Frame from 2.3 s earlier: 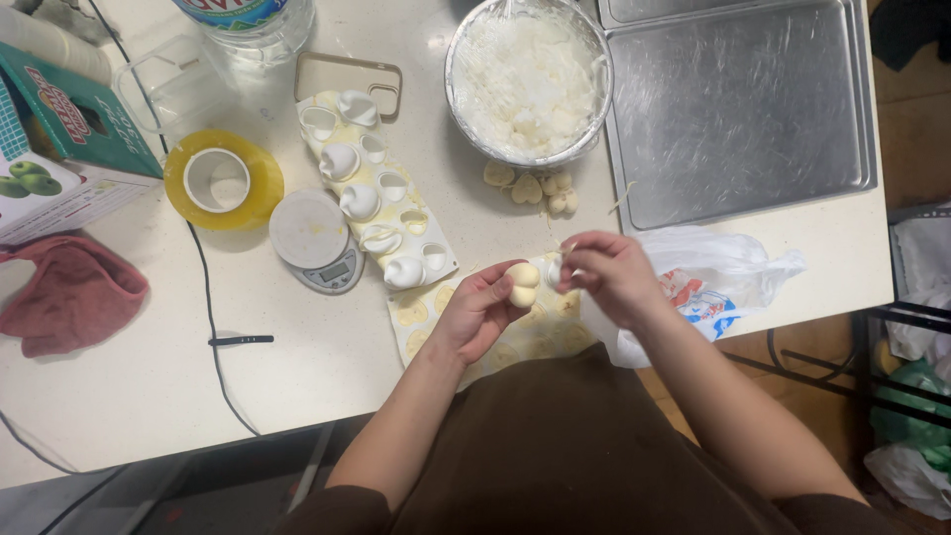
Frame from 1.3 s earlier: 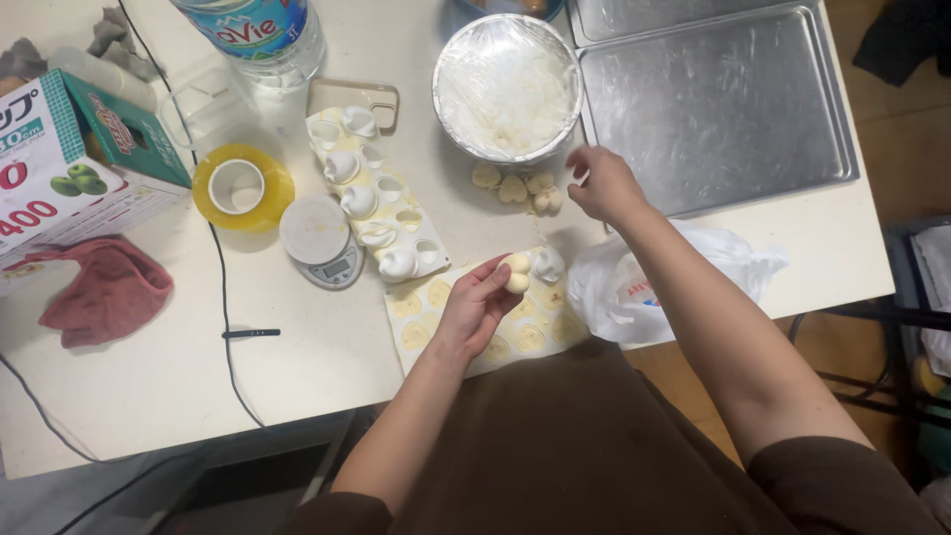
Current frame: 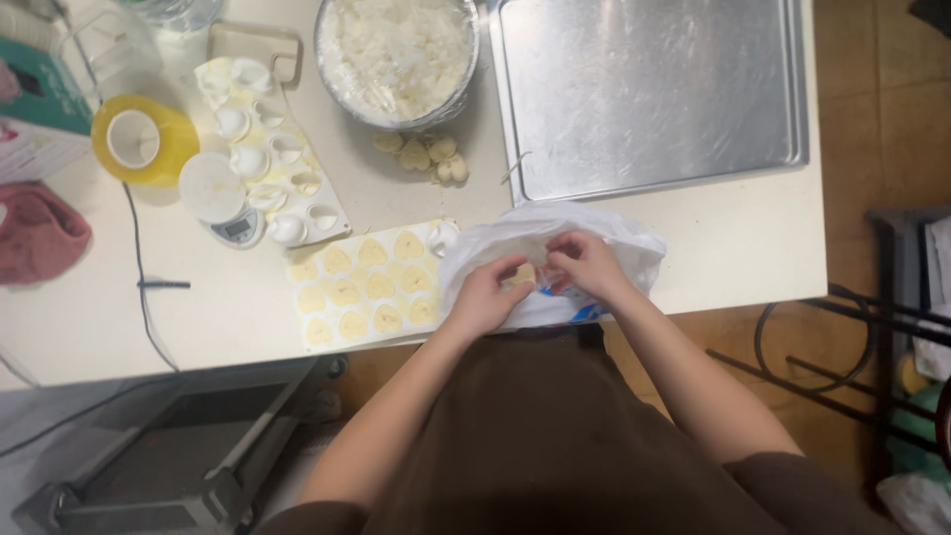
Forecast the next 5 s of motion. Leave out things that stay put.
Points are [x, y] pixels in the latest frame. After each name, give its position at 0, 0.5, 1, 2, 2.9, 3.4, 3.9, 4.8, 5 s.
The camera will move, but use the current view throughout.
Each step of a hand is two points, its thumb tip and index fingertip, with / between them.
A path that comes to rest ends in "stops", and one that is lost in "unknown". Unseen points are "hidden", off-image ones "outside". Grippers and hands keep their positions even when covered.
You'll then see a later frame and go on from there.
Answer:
white plastic bag: [553, 260] [611, 245] [570, 249] stops
pale yellow molded heart: [451, 272] [451, 272] [451, 272] hidden [455, 295] [480, 287] [470, 262] [411, 214] [409, 208]
left hand: [530, 284]/[524, 258] [396, 297]/[394, 282] [392, 268]/[388, 249] [425, 305]/[428, 279] [432, 279]/[423, 256] [433, 275]/[422, 249] [431, 247]/[421, 209] [402, 206]/[426, 209] [400, 206]/[422, 203]
right hand: [551, 254]/[548, 248] [618, 201]/[619, 187] [466, 296]/[487, 266] [453, 297]/[454, 304] [438, 306]/[477, 267] [474, 294]/[479, 276] [485, 267]/[496, 241] [453, 211]/[442, 207] [451, 208]/[442, 209]

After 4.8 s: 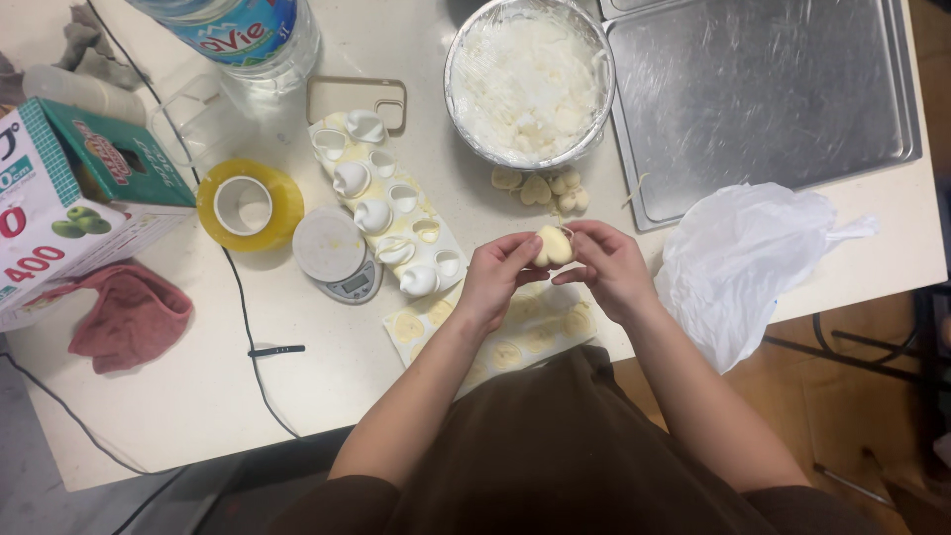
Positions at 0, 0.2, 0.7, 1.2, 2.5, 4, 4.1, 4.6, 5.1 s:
white plastic bag: [743, 267] [743, 267] [743, 267] [743, 267] [762, 281] [748, 271] stops
pale yellow molded heart: [553, 247] [549, 242] [535, 231] [512, 227] hidden hidden hidden hidden hidden
left hand: [532, 239]/[547, 238] [531, 239]/[542, 232] [510, 232]/[530, 231] [491, 227]/[510, 228] [510, 270]/[480, 242] [539, 271]/[516, 284] [537, 270]/[518, 283] [545, 274]/[515, 272] [532, 289]/[521, 270]
right hand: [581, 237]/[565, 234] [575, 234]/[561, 235] [577, 237]/[565, 242] [574, 203]/[582, 206] [775, 296]/[777, 293] [554, 366]/[549, 348] [560, 369]/[553, 347] [561, 339]/[555, 333] [552, 294]/[562, 282]

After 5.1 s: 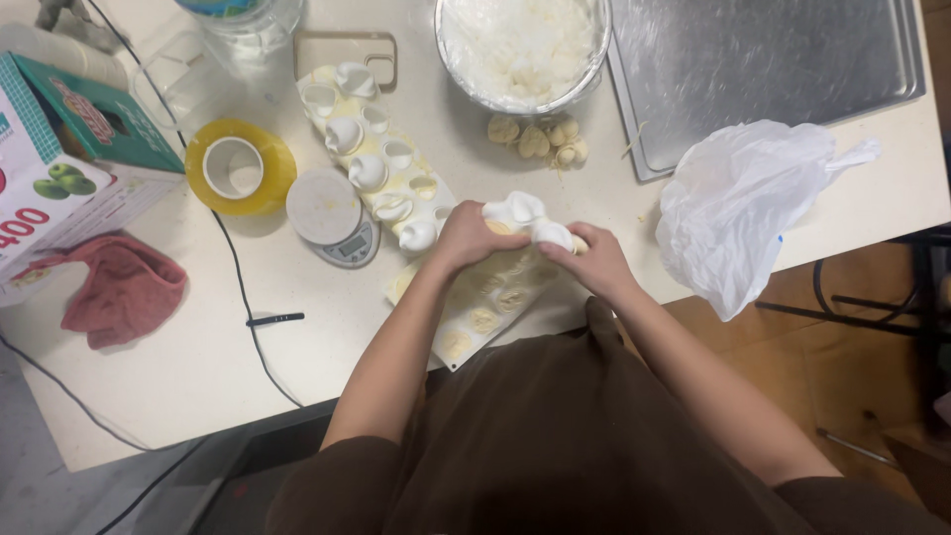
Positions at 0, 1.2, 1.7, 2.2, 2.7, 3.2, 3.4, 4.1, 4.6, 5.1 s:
white silicone heart mold with yellow filling: [484, 282] [494, 283] [491, 275] [495, 260] [494, 252] stops
white plastic bag: [741, 208] [741, 208] [741, 208] [741, 208] [741, 208] [741, 208] [741, 208] [741, 208] [741, 208] [699, 214]
pale yellow molded heart: [502, 226] [508, 255] [520, 237] [556, 242] [565, 258] [596, 243] [597, 243] [602, 244] [685, 241] hidden
left hand: [525, 243]/[513, 226] [513, 226]/[518, 239] [515, 204]/[492, 237] [492, 187]/[472, 178] [548, 248]/[548, 238] [548, 263]/[548, 253] [558, 284]/[564, 278] [574, 247]/[575, 237] [537, 153]/[530, 150] [471, 207]/[460, 191]
right hand: [545, 249]/[556, 239] [540, 184]/[541, 204] [505, 249]/[524, 228] [542, 245]/[557, 227] [561, 258]/[560, 235] [611, 236]/[600, 222] [614, 241]/[600, 225] [597, 257]/[605, 232] [685, 252]/[694, 232] [752, 214]/[744, 210]

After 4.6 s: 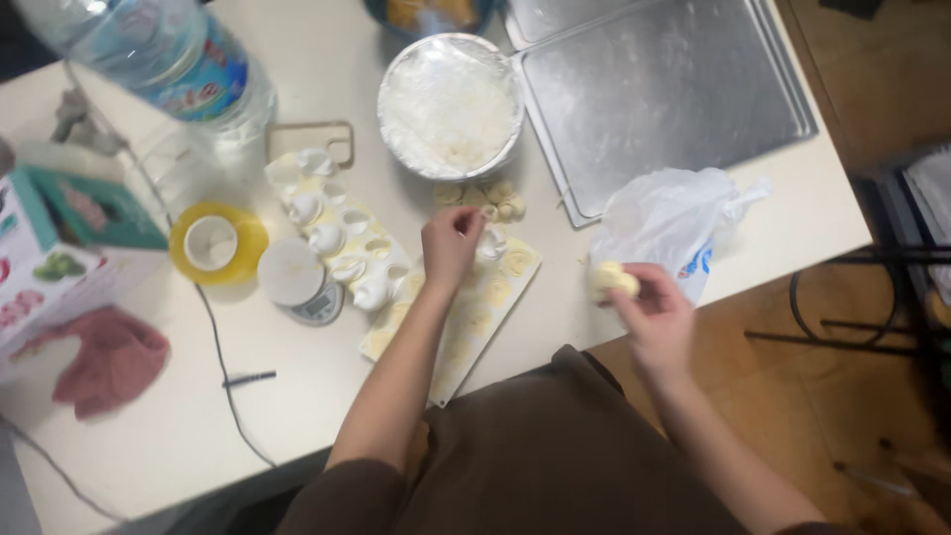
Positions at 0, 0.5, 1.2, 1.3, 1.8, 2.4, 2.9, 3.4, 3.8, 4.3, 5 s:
white silicone heart mold with yellow filling: [453, 305] [453, 305] [465, 309] [459, 317] [468, 334] [464, 335] [466, 330] [465, 332] [465, 339] [465, 332] [467, 327]
white plastic bag: [666, 235] [644, 254] [669, 251] stops
pale yellow molded heart: [516, 262] [516, 262] [516, 262] [516, 267] [520, 294] [524, 327] [537, 327] [525, 325] [516, 323] [533, 313] [552, 309]
left hand: [481, 212]/[476, 210] [431, 263]/[421, 250] [476, 268]/[466, 266] [475, 284]/[470, 276] [535, 296]/[520, 282] [539, 286]/[523, 305] [546, 275]/[529, 293] [546, 303]/[530, 287] [521, 302]/[519, 299] [528, 287]/[520, 284] [522, 274]/[512, 278]
right hand: [613, 291]/[620, 272] [690, 251]/[685, 248] [538, 269]/[522, 280] [545, 261]/[512, 274] [512, 307]/[507, 297] [510, 346]/[523, 333] [518, 339]/[524, 327] [531, 314]/[531, 305] [520, 328]/[518, 316] [539, 308]/[540, 287] [550, 311]/[548, 298]

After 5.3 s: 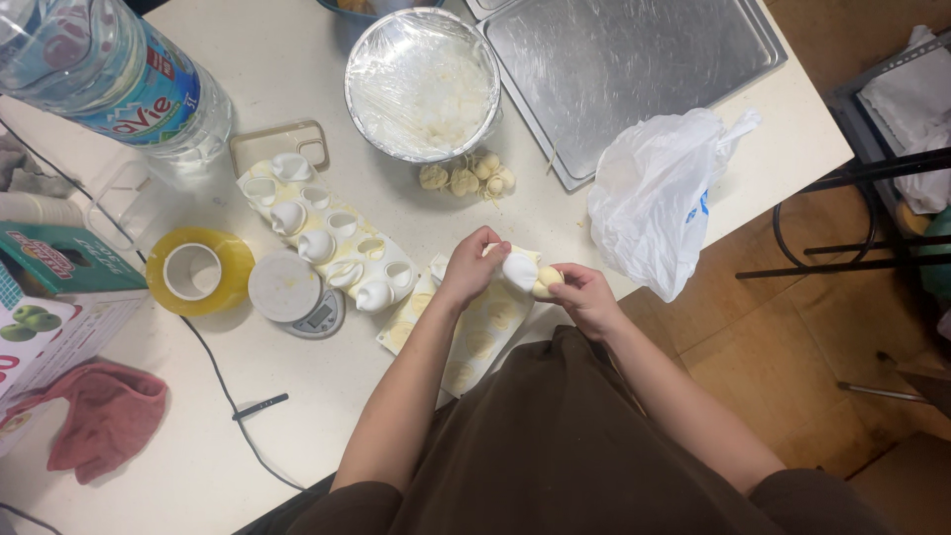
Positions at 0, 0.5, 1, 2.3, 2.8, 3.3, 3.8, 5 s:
white silicone heart mold with yellow filling: [465, 312] [465, 316] [462, 315] [463, 304] [465, 294] [480, 296] stops
pale yellow molded heart: [547, 281] [560, 272] [571, 253] hidden hidden hidden hidden hidden
left hand: [506, 245]/[500, 253] [507, 243]/[499, 252] [500, 237]/[491, 242] [430, 335]/[416, 326] [459, 252]/[417, 233] [470, 229]/[460, 239] [461, 226]/[455, 245] [454, 223]/[456, 231]
right hand: [551, 284]/[543, 269] [562, 276]/[552, 252] [578, 252]/[572, 238] [563, 310]/[558, 293] [495, 246]/[492, 240] [508, 245]/[500, 250] [504, 284]/[502, 262] [480, 265]/[484, 250]

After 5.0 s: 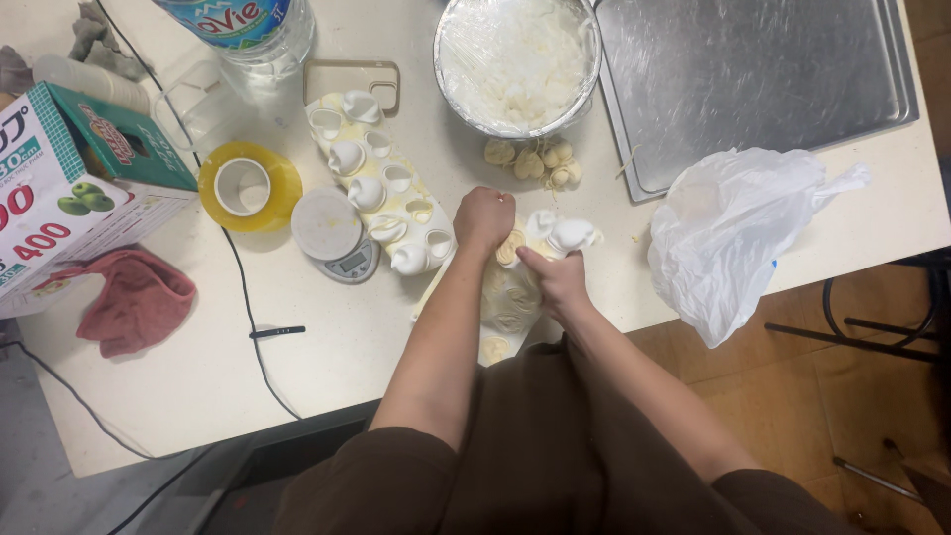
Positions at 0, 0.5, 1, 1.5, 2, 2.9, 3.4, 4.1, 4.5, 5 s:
white silicone heart mold with yellow filling: [510, 279] [505, 286] [509, 284] [518, 279] [516, 291] [501, 337] [478, 289] [497, 284] [505, 285] [504, 277]
pale yellow molded heart: [510, 250] [516, 264] [526, 261] [531, 258] [530, 273] [521, 363] [499, 266] [515, 269] [517, 267] [574, 239]
left hand: [505, 199]/[504, 207] [507, 208]/[508, 217] [514, 205]/[512, 217] [548, 242]/[516, 232] [539, 291]/[530, 277] [527, 385]/[512, 369] [485, 256]/[476, 273] [503, 220]/[504, 228] [507, 209]/[508, 214] [490, 202]/[468, 198]
right hand: [522, 249]/[529, 234] [534, 288]/[532, 257] [554, 274]/[546, 249] [566, 232]/[561, 230] [553, 228]/[539, 246] [520, 287]/[513, 305] [516, 298]/[535, 269] [527, 272]/[523, 250] [531, 261]/[530, 250] [570, 224]/[595, 218]

